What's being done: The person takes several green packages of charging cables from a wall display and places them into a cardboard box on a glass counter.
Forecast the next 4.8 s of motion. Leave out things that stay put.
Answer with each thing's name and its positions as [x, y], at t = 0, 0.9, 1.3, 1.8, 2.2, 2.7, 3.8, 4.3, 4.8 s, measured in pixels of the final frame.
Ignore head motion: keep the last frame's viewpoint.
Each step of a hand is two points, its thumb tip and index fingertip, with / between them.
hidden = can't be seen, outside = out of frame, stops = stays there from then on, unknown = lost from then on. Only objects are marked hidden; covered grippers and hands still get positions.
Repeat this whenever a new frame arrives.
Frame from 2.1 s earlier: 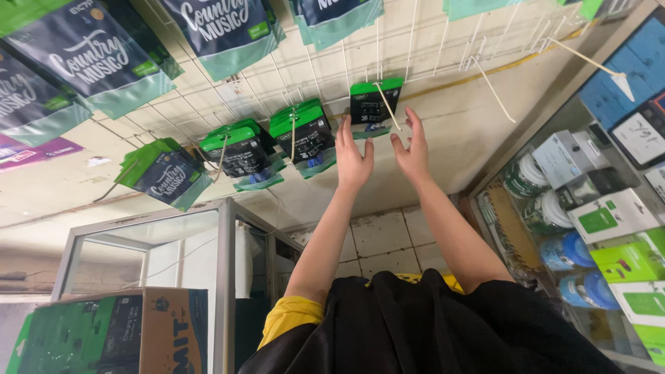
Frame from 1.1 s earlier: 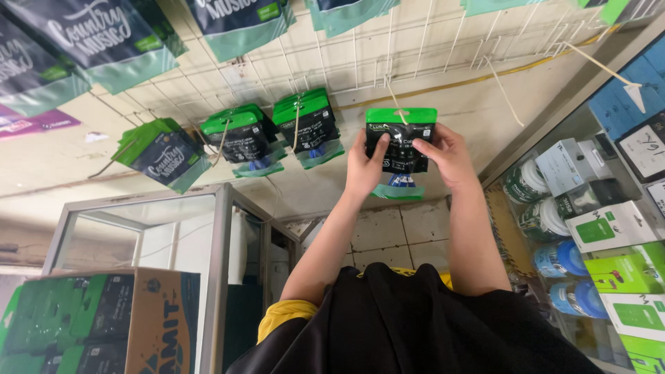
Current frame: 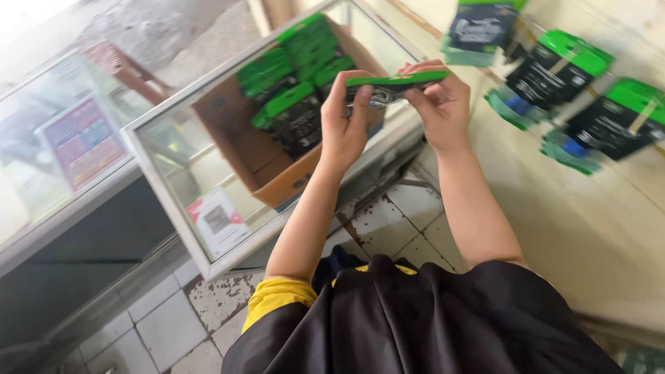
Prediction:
bunch of green and black cable packages: [393, 89] [284, 111] [301, 115] stops
bunch of green and black cable packages: [613, 125] [613, 125] [613, 125] [613, 125] [583, 114] [573, 127] [464, 129] [291, 75] [187, 96]
left hand: [369, 89]/[369, 81] [279, 119]/[266, 99] [326, 94]/[312, 72] [523, 139]/[533, 111] [582, 127]/[576, 81] [578, 113]/[576, 87] [441, 107]/[441, 102] [244, 78]/[236, 67] [151, 82]/[145, 72]
right hand: [404, 91]/[410, 78] [293, 114]/[276, 84] [365, 108]/[376, 83] [588, 159]/[637, 150] [606, 126]/[654, 114] [612, 130]/[636, 122] [459, 146]/[512, 107] [283, 91]/[306, 57] [177, 117]/[179, 90]

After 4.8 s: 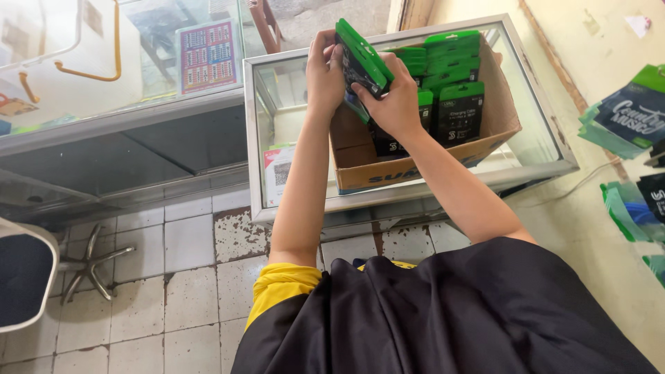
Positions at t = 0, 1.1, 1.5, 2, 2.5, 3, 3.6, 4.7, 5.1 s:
bunch of green and black cable packages: [363, 69] [336, 65] [335, 55] [339, 90] [338, 88] [388, 111] stops
left hand: [342, 45]/[342, 35] [325, 70]/[289, 39] [338, 30]/[304, 15] [344, 84]/[329, 67] [342, 95]/[339, 72] [547, 128]/[556, 107] outside outside outside
right hand: [354, 86]/[372, 63] [343, 74]/[353, 73] [335, 70]/[344, 68] [341, 119]/[345, 81] [345, 114]/[338, 92] [586, 141]/[623, 120] outside outside outside

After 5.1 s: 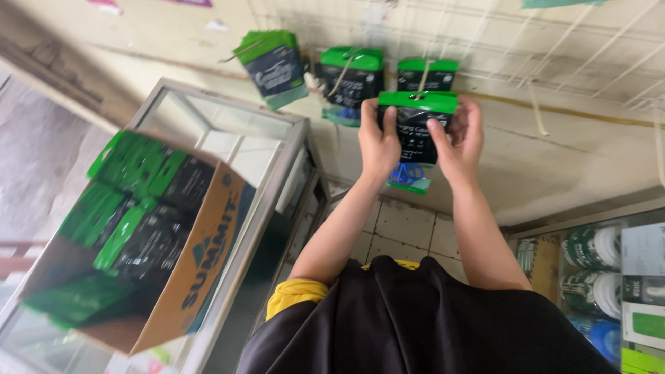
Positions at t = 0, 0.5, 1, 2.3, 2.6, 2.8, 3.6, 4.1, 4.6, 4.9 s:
bunch of green and black cable packages: [416, 135] [324, 180] [84, 199] [79, 271] [58, 272] [69, 276] stops
bunch of green and black cable packages: [427, 76] [427, 76] [427, 76] [427, 76] [427, 76] [427, 76] [427, 76] [406, 88] [404, 117] [384, 144]
left hand: [389, 108]/[386, 105] [282, 168]/[280, 161] [36, 255]/outside [36, 303]/[30, 293] [28, 301]/outside [37, 275]/[7, 266] [365, 128]/[369, 112] [403, 102]/[380, 75] [405, 112]/[375, 87] [380, 132]/[352, 106]
right hand: [431, 122]/[455, 97] [317, 212]/[316, 186] [31, 252]/[41, 236] [85, 308]/[60, 285] [63, 298]/[35, 286] [80, 265]/[55, 250] [403, 127]/[415, 109] [421, 102]/[438, 84] [416, 117]/[421, 102] [396, 140]/[407, 117]

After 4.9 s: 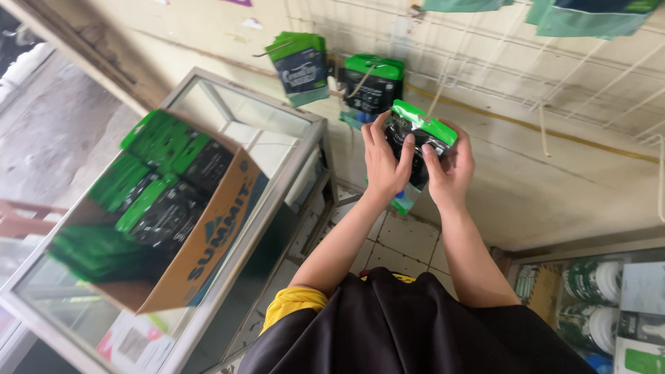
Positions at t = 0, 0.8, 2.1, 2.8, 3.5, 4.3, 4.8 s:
bunch of green and black cable packages: [416, 149] [58, 242] [10, 276] [42, 260] [107, 256] stops
bunch of green and black cable packages: [370, 88] [370, 88] [370, 88] [370, 88] [370, 88] [390, 100] [389, 118]
left hand: [411, 137]/[386, 110] [90, 210]/[61, 183] [3, 282]/outside [51, 262]/[46, 262] [319, 160]/[316, 144] [373, 95]/[364, 83] [370, 103]/[365, 96]
right hand: [426, 147]/[439, 125] [125, 261]/[91, 230] [48, 261]/[10, 257] [67, 256]/[52, 249] [359, 160]/[362, 150] [402, 121]/[417, 103] [395, 118]/[406, 99]

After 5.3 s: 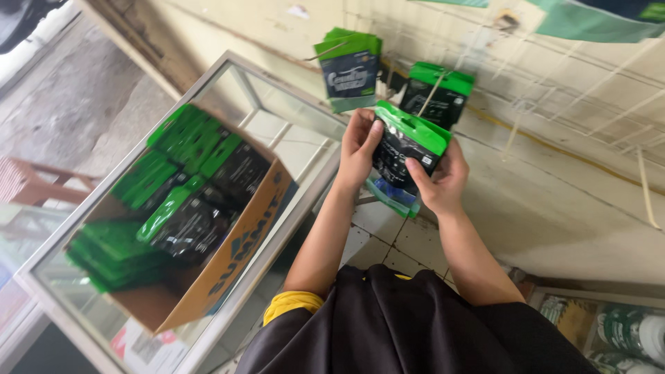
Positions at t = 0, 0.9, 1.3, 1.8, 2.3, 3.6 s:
bunch of green and black cable packages: [405, 156] [80, 252] [97, 276] [145, 275] [138, 267] [116, 307]
bunch of green and black cable packages: [436, 96] [436, 96] [436, 96] [436, 96] [436, 96] [407, 120]
left hand: [378, 123]/[377, 123] [71, 270]/[35, 254] [85, 279]/[49, 270] [135, 278]/[122, 266] [132, 259]/[109, 255] [391, 121]/[380, 108]
right hand: [409, 160]/[427, 131] [100, 268]/[96, 248] [114, 291]/[117, 265] [157, 288]/[152, 265] [165, 287]/[129, 253] [422, 130]/[445, 108]

